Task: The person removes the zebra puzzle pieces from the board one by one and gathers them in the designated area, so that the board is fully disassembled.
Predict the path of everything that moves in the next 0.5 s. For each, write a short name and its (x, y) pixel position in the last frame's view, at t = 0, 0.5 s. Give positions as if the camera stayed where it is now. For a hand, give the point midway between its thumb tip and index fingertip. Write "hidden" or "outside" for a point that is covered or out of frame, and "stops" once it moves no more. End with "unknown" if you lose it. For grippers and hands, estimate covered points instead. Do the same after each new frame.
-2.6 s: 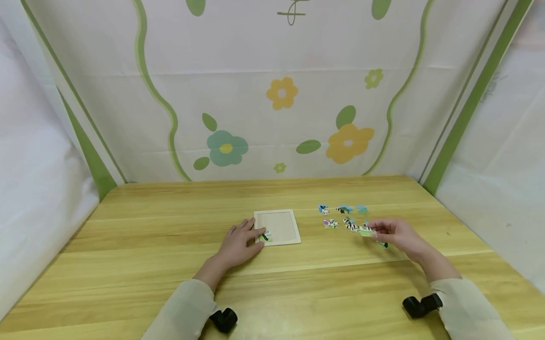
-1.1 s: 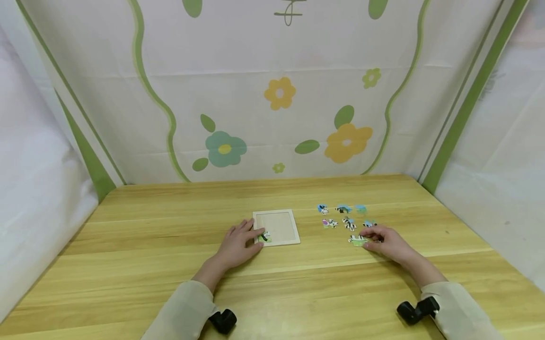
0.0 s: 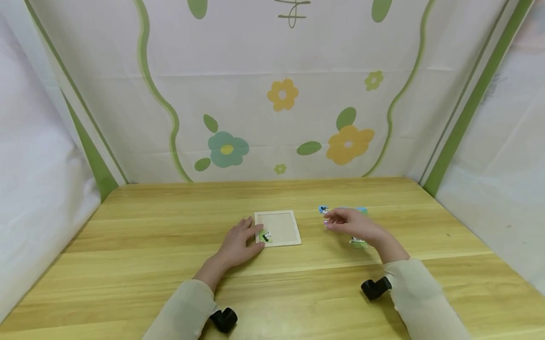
right hand: (326, 223) (285, 229)

